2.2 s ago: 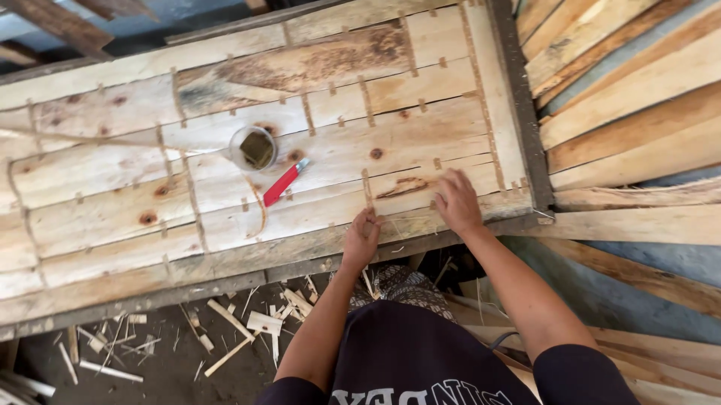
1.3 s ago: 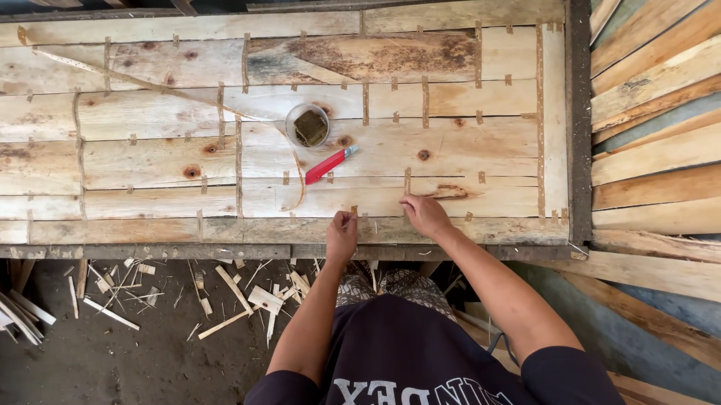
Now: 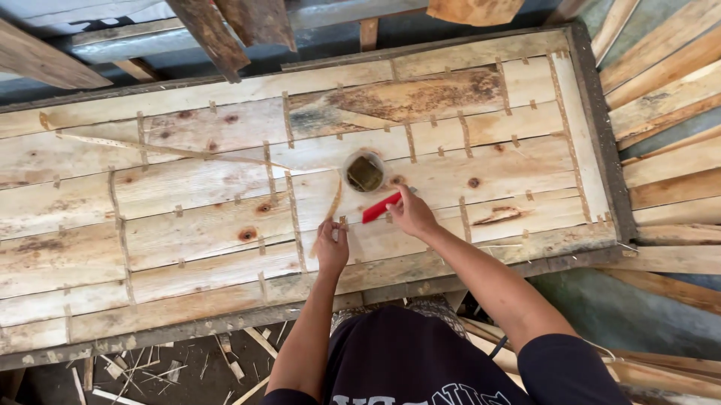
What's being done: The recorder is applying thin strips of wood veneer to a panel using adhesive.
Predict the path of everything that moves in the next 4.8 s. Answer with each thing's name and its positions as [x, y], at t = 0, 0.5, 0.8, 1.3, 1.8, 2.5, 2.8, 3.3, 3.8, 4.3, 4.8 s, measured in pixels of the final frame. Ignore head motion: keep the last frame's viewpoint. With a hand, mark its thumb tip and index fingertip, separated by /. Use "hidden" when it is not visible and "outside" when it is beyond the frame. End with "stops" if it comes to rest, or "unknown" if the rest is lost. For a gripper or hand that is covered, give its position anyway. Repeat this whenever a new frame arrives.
clear plastic cup with sponge: [363, 172] [354, 177] [312, 198] [307, 202] [307, 202] [352, 191] [412, 184] [429, 190] stops
red utility knife: [385, 205] [392, 223] stops
short piece of brown paper tape: [341, 222] [306, 217] [292, 218] [313, 214] [318, 215] [356, 191] [413, 182] [429, 193] [432, 192] [433, 190] hidden
long strip of brown paper tape: [231, 158] [219, 161] [195, 160] stops
left hand: [342, 227]/[339, 228] [307, 221]/[303, 218] [295, 221]/[295, 226] [314, 220]/[315, 224] [314, 222]/[312, 226] [344, 206]/[334, 197] [400, 201]/[392, 189] [427, 202]/[417, 196] [425, 201]/[422, 199] stops
right hand: [388, 208]/[396, 187] [366, 187]/[377, 177] [335, 204]/[341, 198] [348, 205]/[352, 201] [320, 210]/[325, 207] [365, 188]/[370, 186] [424, 180]/[427, 179] [439, 190]/[442, 189] [440, 188]/[444, 187] [440, 186]/[444, 182] [432, 190]/[443, 171]

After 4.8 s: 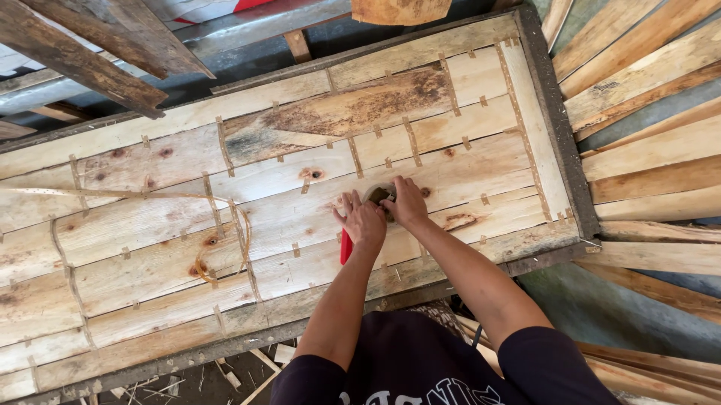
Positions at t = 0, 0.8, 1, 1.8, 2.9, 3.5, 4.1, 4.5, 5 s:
left hand: [379, 210]/[374, 210] [375, 212]/[368, 208] [370, 211]/[366, 209] [373, 218]/[366, 212] [280, 225]/[283, 229] [277, 220]/[281, 224] stops
right hand: [383, 203]/[393, 182] [380, 207]/[391, 183] [378, 209]/[390, 183] [382, 203]/[391, 186] [301, 209]/[302, 203] [280, 191]/[284, 190] [274, 201]/[285, 193] stops

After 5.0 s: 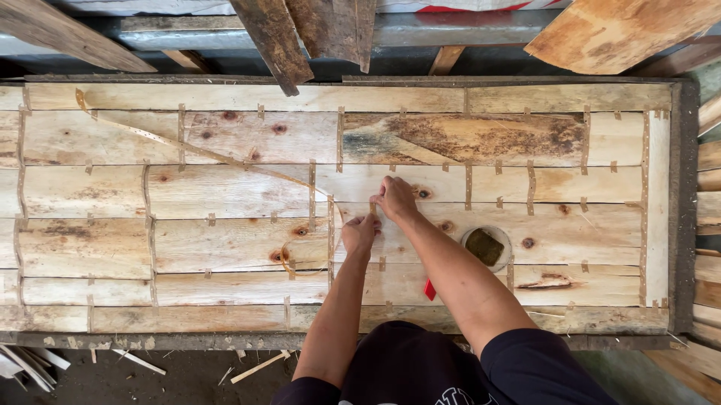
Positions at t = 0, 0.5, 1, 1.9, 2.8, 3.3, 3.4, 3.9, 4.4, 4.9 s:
red utility knife: [429, 288] [429, 288] [429, 288] [429, 288] [429, 288] [429, 288] [429, 288] [429, 288] [444, 253] [452, 255]
short piece of brown paper tape: [373, 209] [372, 211] [374, 210] [370, 221] [382, 223] [405, 244] [410, 248] [431, 256] [472, 235] [481, 234]
left hand: [372, 215]/[376, 221] [375, 213]/[376, 221] [378, 212]/[375, 222] [372, 222]/[373, 225] [377, 224]/[378, 226] [400, 249]/[401, 250] [406, 252]/[406, 252] [426, 255]/[426, 255] [447, 263]/[445, 260] [453, 275]/[451, 272]
right hand: [369, 200]/[384, 194] [368, 206]/[385, 194] [371, 206]/[386, 191] [368, 208]/[384, 190] [387, 217]/[389, 212] [412, 243]/[411, 232] [415, 245]/[417, 241] [439, 256]/[442, 254] [476, 234]/[476, 235] [480, 234]/[485, 233]

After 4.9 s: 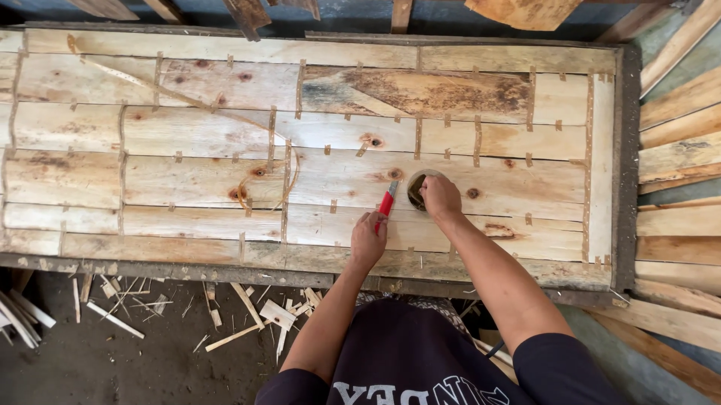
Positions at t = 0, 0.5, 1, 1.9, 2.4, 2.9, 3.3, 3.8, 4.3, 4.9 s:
red utility knife: [386, 204] [392, 208] [369, 224] stops
short piece of brown paper tape: [421, 190] [423, 192] [428, 194] [318, 224] [317, 230] [322, 232] [321, 230] [319, 217] [209, 219] [207, 222]
left hand: [384, 221]/[383, 219] [388, 224]/[387, 223] [380, 231]/[379, 229] [265, 237]/[268, 225] [255, 245]/[253, 226] [257, 249]/[255, 226] [255, 248]/[251, 225] [215, 230]/[218, 220] [193, 233]/[185, 205] [196, 235]/[187, 205]
right hand: [420, 190]/[425, 190] [424, 191]/[432, 190] [430, 186]/[438, 185] [317, 221]/[326, 217] [318, 229]/[326, 225] [321, 234]/[329, 228] [318, 231]/[327, 226] [318, 217]/[329, 215] [205, 215]/[216, 214] [206, 221]/[212, 217]

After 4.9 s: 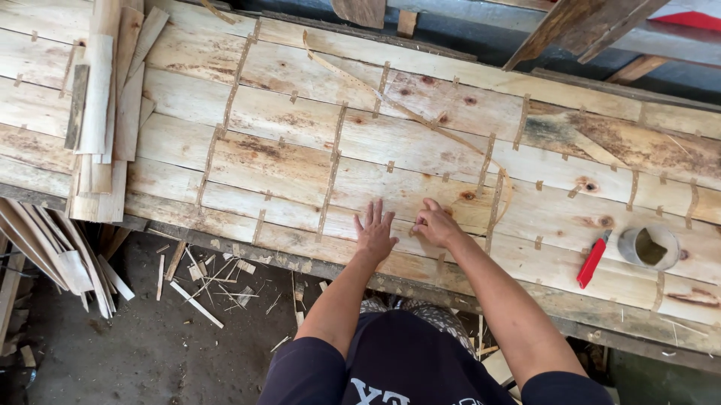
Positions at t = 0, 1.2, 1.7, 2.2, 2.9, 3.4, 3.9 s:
short piece of brown paper tape: [413, 231] [412, 235] [366, 197] [318, 144] [309, 87] [304, 101] [315, 70]
left hand: [396, 241]/[391, 211] [387, 235]/[389, 214] [324, 182]/[325, 168] [300, 141]/[298, 121] [293, 90]/[292, 75] [305, 76]/[298, 59] [298, 80]/[303, 61]
right hand: [415, 229]/[419, 227] [412, 237]/[416, 233] [370, 196]/[373, 197] [323, 142]/[330, 140] [312, 85]/[319, 89] [303, 106]/[307, 107] [316, 70]/[322, 72]

